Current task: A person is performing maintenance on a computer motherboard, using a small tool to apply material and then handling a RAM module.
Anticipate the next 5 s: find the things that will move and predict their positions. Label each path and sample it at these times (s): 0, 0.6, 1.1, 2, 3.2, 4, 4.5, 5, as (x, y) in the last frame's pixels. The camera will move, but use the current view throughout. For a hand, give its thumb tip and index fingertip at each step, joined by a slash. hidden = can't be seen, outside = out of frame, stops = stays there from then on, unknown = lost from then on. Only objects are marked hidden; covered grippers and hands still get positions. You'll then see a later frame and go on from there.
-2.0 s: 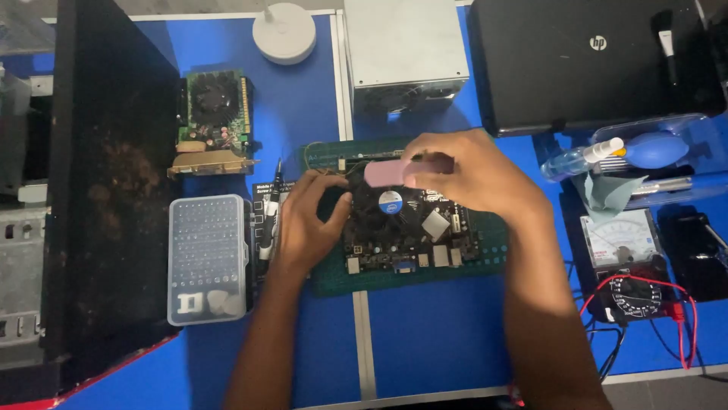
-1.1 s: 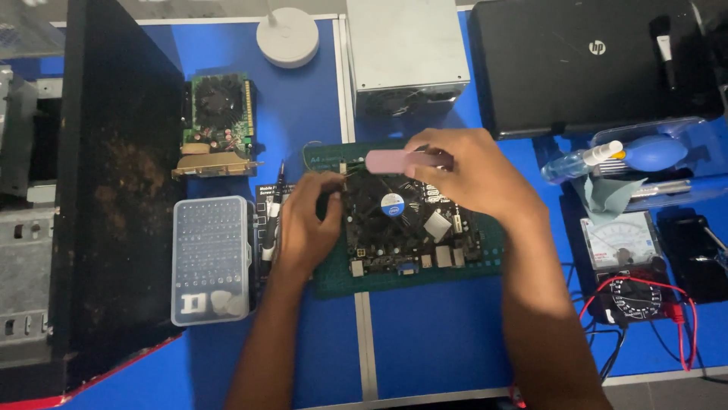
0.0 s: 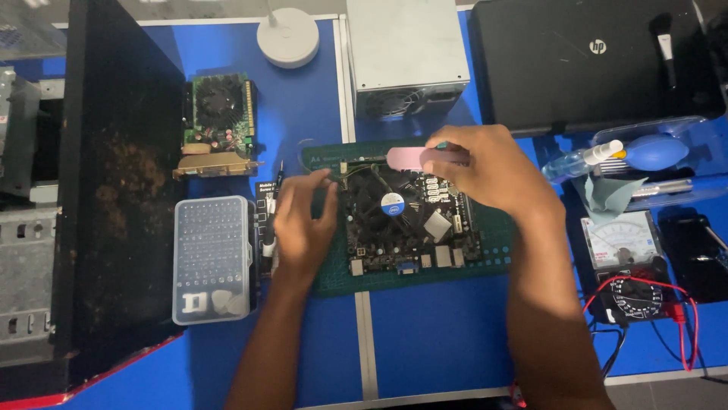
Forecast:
pink cleaning brush: (428, 158) (429, 162) (432, 167) (440, 166) (447, 157) (449, 173) (449, 175) (454, 178)
left hand: (330, 187)/(330, 173) (327, 175)/(264, 155) (294, 200)/(278, 154) (324, 181)/(312, 159) (338, 189)/(323, 160) (356, 200)/(327, 161) stops
right hand: (430, 168)/(419, 151) (427, 169)/(420, 154) (433, 173)/(424, 158) (439, 173)/(432, 155) (442, 168)/(438, 148) (451, 188)/(443, 171) stops

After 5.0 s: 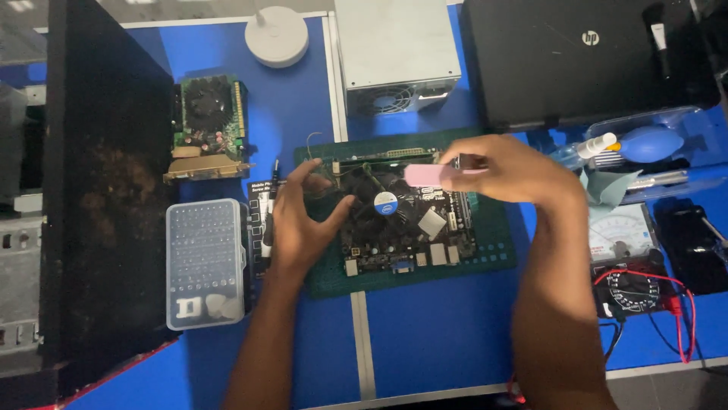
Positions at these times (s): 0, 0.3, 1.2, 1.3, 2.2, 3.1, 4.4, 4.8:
pink cleaning brush: (446, 174) (440, 169) (433, 168) (434, 170) (436, 169) (433, 171) (457, 183) (461, 195)
right hand: (441, 182)/(435, 169) (436, 181)/(432, 167) (431, 175)/(425, 161) (430, 174)/(427, 162) (433, 178)/(426, 163) (429, 182)/(422, 169) (448, 185)/(441, 166) (455, 200)/(448, 180)

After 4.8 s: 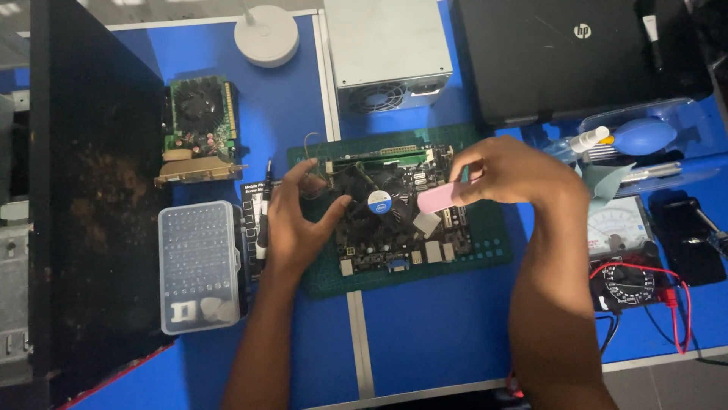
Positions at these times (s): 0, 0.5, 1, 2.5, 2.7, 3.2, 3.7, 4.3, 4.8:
pink cleaning brush: (455, 192) (457, 192) (472, 192) (477, 150) (471, 151) (470, 157) (475, 149) (457, 154) (458, 153)
right hand: (448, 198)/(442, 178) (450, 198)/(448, 180) (474, 198)/(480, 201) (473, 158)/(476, 148) (466, 155)/(473, 152) (467, 163)/(469, 151) (475, 148)/(477, 142) (471, 144)/(452, 140) (464, 151)/(451, 146)

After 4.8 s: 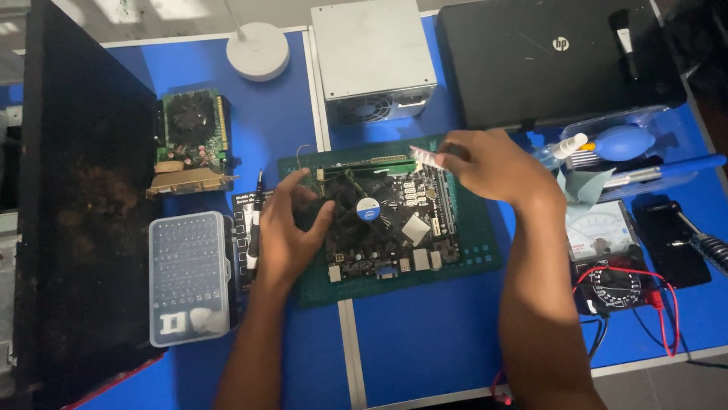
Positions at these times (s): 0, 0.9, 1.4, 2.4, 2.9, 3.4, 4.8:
pink cleaning brush: (444, 161) (438, 154) (441, 155) (443, 202) (431, 212) (429, 207) (437, 216)
right hand: (450, 158)/(437, 154) (452, 156)/(427, 145) (455, 161)/(438, 154) (450, 198)/(448, 205) (427, 216)/(420, 205) (430, 210)/(411, 195) (441, 221)/(424, 210)

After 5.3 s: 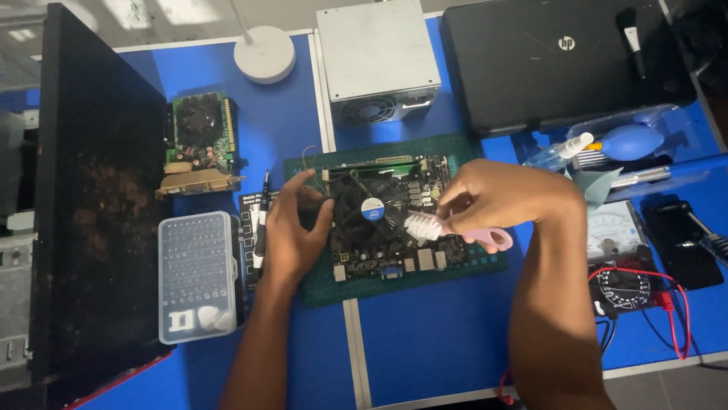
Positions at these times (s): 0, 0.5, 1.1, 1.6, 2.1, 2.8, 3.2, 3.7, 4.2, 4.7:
pink cleaning brush: (453, 228) (463, 205) (422, 238) (416, 248) (414, 250) (421, 247) (409, 246) (405, 253) (396, 252) (389, 252)
right hand: (448, 232)/(446, 241) (466, 208)/(457, 204) (427, 235)/(403, 232) (430, 245)/(407, 242) (422, 250)/(411, 242) (431, 244)/(422, 241) (420, 241)/(408, 236) (421, 254)/(419, 248) (403, 251)/(408, 258) (402, 248)/(414, 265)

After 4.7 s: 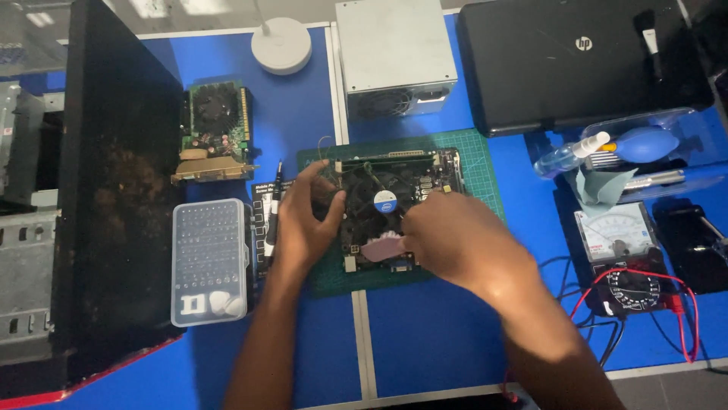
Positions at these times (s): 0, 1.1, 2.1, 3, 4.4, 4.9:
pink cleaning brush: (402, 244) (379, 236) (384, 245) (368, 247) (385, 250) (371, 248)
right hand: (414, 240)/(426, 257) (385, 242)/(387, 237) (391, 243)/(389, 243) (379, 246)/(384, 250) (408, 243)/(403, 253) (384, 241)/(385, 255)

